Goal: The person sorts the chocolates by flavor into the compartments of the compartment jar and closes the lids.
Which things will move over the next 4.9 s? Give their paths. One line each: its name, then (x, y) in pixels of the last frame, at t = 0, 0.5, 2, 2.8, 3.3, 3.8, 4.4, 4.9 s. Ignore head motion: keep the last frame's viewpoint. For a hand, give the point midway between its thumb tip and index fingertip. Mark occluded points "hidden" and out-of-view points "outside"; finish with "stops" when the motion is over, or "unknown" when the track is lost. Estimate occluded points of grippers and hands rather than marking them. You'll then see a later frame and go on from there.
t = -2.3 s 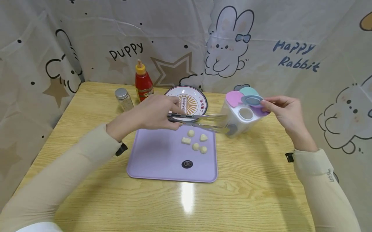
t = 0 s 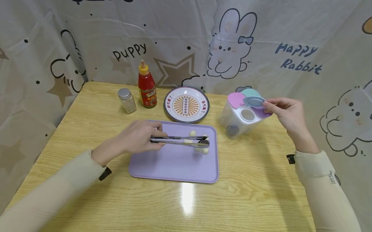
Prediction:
metal tongs: (173, 140) (197, 120) (222, 108) (149, 125) (113, 133) (108, 134) (108, 135) (106, 137)
round dark chocolate: (203, 142) (226, 124) hidden hidden hidden hidden hidden hidden
left hand: (165, 142) (188, 122) (209, 110) (143, 130) (110, 138) (104, 139) (108, 136) (158, 116)

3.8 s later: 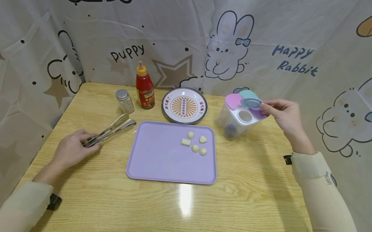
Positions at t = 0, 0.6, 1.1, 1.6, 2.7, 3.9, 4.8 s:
blue flip lid: (252, 103) (252, 103) (251, 104) (252, 104) (245, 111) (244, 115) (236, 106)
purple flip lid: (260, 114) (260, 114) (260, 114) (260, 114) (260, 114) (260, 114) (248, 117)
left hand: (102, 140) (105, 137) (156, 117) (209, 115) (240, 113) (238, 119) (231, 108)
right hand: (257, 105) (257, 105) (257, 106) (257, 106) (247, 118) (248, 116) (251, 120)

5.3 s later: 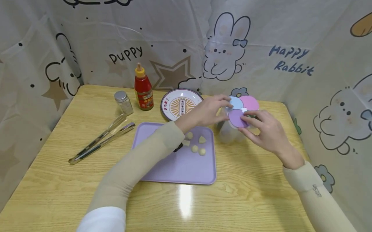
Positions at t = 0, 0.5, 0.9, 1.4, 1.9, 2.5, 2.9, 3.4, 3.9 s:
metal tongs: (103, 140) (103, 140) (103, 140) (103, 140) (103, 140) (103, 140) (104, 138) (113, 134) (146, 140)
purple flip lid: (238, 118) (236, 117) (241, 114) (248, 109) stops
right hand: (238, 123) (235, 121) (242, 117) (253, 112) stops

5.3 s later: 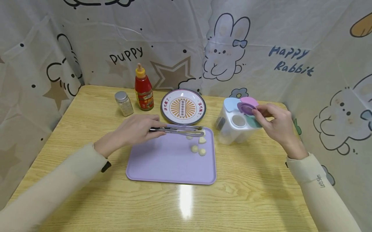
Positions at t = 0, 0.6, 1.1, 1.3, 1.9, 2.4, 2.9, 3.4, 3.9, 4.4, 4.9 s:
metal tongs: (169, 130) (205, 112) (216, 108) (216, 109) (186, 114) (167, 126) (166, 131) (167, 130) (190, 110) (209, 110) (214, 109)
rectangular white chocolate: (198, 132) (233, 116) (241, 116) (224, 133) (224, 133) (224, 133) (224, 133) (224, 133) (224, 133) (224, 133) hidden
round white chocolate: (189, 137) (189, 137) (189, 137) (189, 137) (189, 137) (189, 137) (191, 134) (193, 133) (217, 114) (236, 115) (240, 114)
left hand: (167, 132) (197, 113) (209, 109) (209, 110) (182, 115) (166, 129) (164, 133) (166, 131) (183, 113) (201, 110) (207, 110)

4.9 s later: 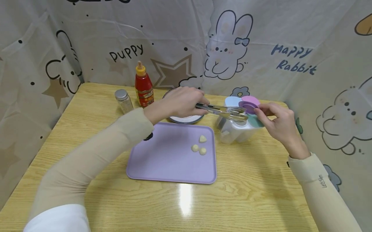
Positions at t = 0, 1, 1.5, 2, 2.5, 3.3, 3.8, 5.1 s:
metal tongs: (214, 110) (175, 128) (170, 143) (169, 143) (170, 142) (171, 141) (174, 137) (215, 111)
round white chocolate: (195, 148) (195, 148) (195, 148) (195, 148) (195, 147) (197, 145) (200, 141) hidden
left hand: (207, 111) (173, 130) (167, 144) (167, 146) (168, 143) (168, 143) (171, 139) (209, 113)

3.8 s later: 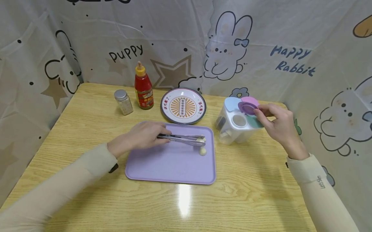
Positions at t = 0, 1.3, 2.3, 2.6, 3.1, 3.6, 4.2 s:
metal tongs: (173, 138) (215, 112) (180, 133) (178, 138) (181, 140) (182, 140) (192, 125)
round white chocolate: (203, 151) (203, 151) (203, 151) (203, 151) (204, 150) (205, 149) (219, 132)
left hand: (171, 139) (208, 113) (176, 135) (174, 140) (176, 141) (176, 141) (186, 126)

